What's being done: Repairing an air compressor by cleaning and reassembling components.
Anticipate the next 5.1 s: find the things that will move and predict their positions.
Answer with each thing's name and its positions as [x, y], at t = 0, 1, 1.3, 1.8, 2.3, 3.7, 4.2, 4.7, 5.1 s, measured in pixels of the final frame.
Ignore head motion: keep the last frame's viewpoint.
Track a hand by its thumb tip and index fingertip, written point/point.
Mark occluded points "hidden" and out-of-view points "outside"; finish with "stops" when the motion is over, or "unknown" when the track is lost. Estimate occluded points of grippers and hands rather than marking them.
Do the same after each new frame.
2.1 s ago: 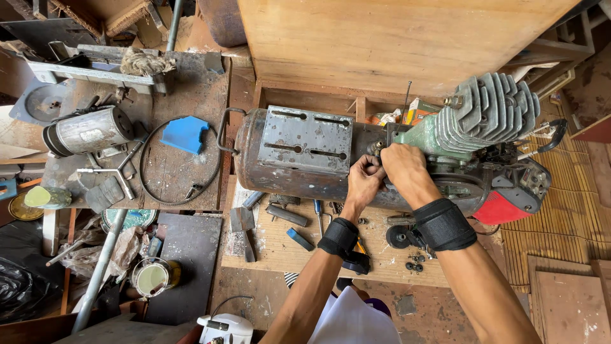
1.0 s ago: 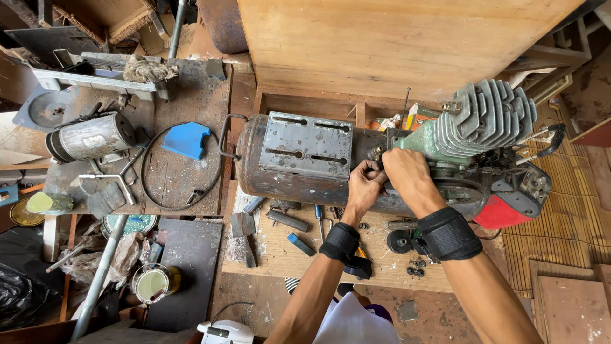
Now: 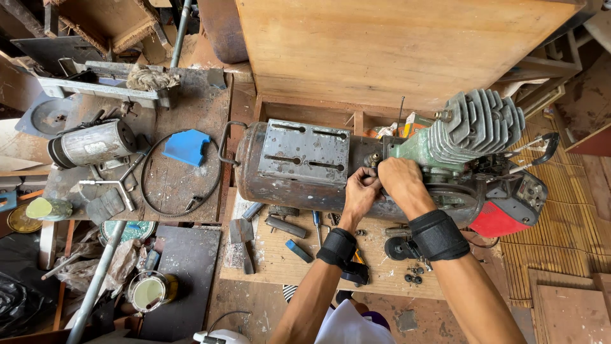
left hand: [382, 179]/[376, 179] [378, 182]/[384, 187] [379, 181]/[383, 191] [381, 182]/[388, 189] [381, 180]/[385, 192] [380, 179]/[388, 184] [386, 182]/[385, 188] [387, 182]/[382, 183] [393, 181]/[389, 186]
right hand: [388, 176]/[390, 176] [386, 178]/[388, 171] [384, 177]/[385, 175] [390, 177]/[390, 169] [387, 177]/[390, 166] [390, 178]/[392, 168] [387, 174]/[387, 176] [390, 172]/[393, 174] [392, 171]/[398, 164]

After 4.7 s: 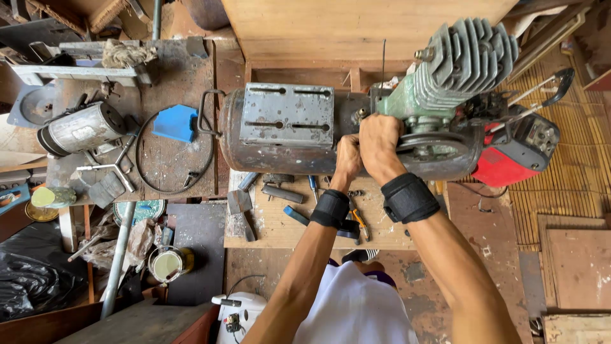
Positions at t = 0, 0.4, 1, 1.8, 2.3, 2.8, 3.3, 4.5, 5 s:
small metal bolt: hidden hidden hidden hidden hidden hidden hidden [436, 248] [430, 233]
left hand: [371, 142]/[366, 143] [376, 140]/[372, 145] [377, 139]/[372, 141] [367, 145]/[366, 127] [291, 199]/[294, 193] [297, 223]/[296, 213] [340, 225]/[339, 214] [443, 260]/[434, 242] [431, 248]/[423, 230]
right hand: [372, 130]/[375, 132] [374, 129]/[380, 121] [380, 127]/[386, 130] [376, 124]/[390, 122] [420, 141]/[420, 141] [425, 138]/[425, 137] [409, 139]/[412, 134] [442, 253]/[435, 232] [433, 236]/[428, 224]

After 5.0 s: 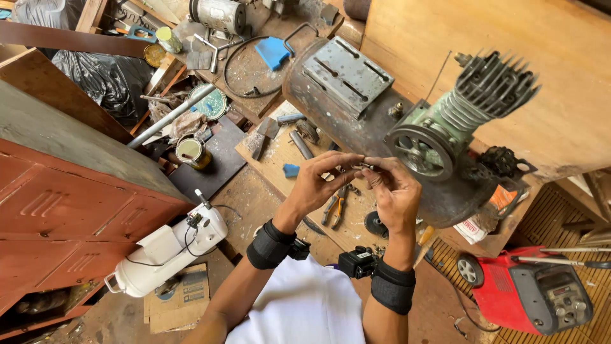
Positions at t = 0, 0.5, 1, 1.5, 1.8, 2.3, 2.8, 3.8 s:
blue sanding block: [291, 170] [291, 170] [291, 170] [291, 170] [297, 168] [241, 97] [169, 108] [157, 101]
small metal bolt: [363, 166] [294, 134] [250, 118] [217, 108] [196, 105] [205, 105] [197, 121] [193, 117]
left hand: [355, 175]/[360, 156] [285, 138]/[290, 128] [244, 117]/[255, 115] [215, 114]/[215, 107] [198, 116]/[194, 110] [206, 116]/[202, 110] [201, 125]/[193, 124] [193, 126]/[191, 115]
right hand: [364, 172]/[367, 162] [298, 142]/[303, 130] [246, 118]/[245, 104] [302, 171]/[302, 159] [307, 178]/[304, 162] [259, 108]/[260, 98] [206, 126]/[196, 107] [198, 114]/[203, 103]

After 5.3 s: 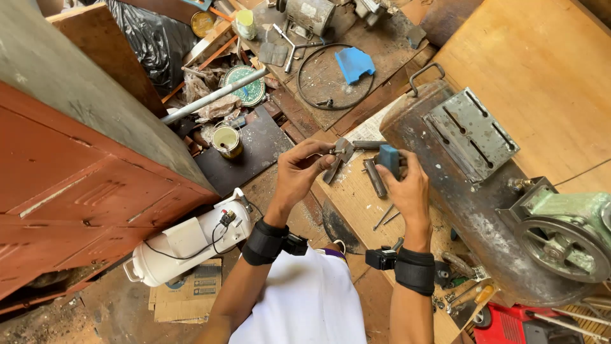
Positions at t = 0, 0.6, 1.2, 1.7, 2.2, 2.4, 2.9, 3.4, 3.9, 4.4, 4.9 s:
blue sanding block: [389, 161] [483, 144] [482, 137] stops
small metal bolt: [338, 153] [339, 158] [359, 169] [342, 168] [347, 170] [352, 172] [348, 171] [347, 171] [353, 174] [350, 179] [356, 177]
left hand: [331, 161]/[333, 147] [335, 166]/[335, 148] [351, 178]/[352, 166] [337, 177]/[337, 165] [342, 175]/[345, 162] [348, 183]/[349, 170] [342, 168]/[346, 168] [345, 175]/[347, 165] [346, 179]/[348, 168] [346, 168]/[341, 184] [349, 183]/[351, 168]
right hand: [378, 166]/[396, 151] [472, 146]/[492, 143] [393, 158]/[389, 181] [346, 170]/[347, 170] [351, 175]/[351, 167] [354, 176]/[355, 167] [350, 176]/[354, 169] [354, 180]/[354, 169] [355, 179]/[358, 168] [351, 187]/[354, 176] [357, 183]/[360, 172]

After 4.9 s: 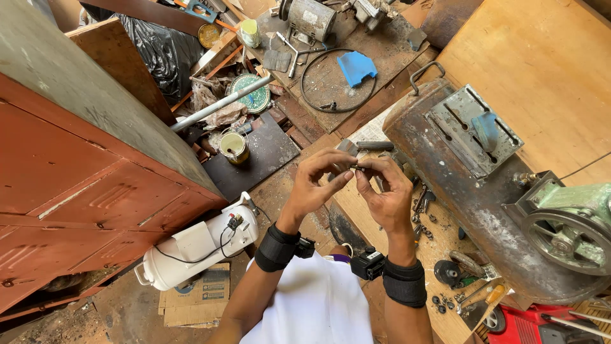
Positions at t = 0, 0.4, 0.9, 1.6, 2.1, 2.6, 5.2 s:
small metal bolt: [357, 167] [357, 166] [355, 164] [378, 173] [457, 200] hidden hidden
left hand: [350, 173]/[352, 159] [351, 168]/[353, 157] [347, 162]/[352, 160] [374, 173]/[373, 173] [455, 200]/[454, 198] [570, 173]/[553, 166] [341, 68]/[338, 69]
right hand: [358, 174]/[361, 163] [357, 172]/[361, 163] [356, 171]/[359, 160] [391, 177]/[392, 175] [453, 234]/[459, 231] [510, 293]/[509, 289] [576, 264]/[578, 269]

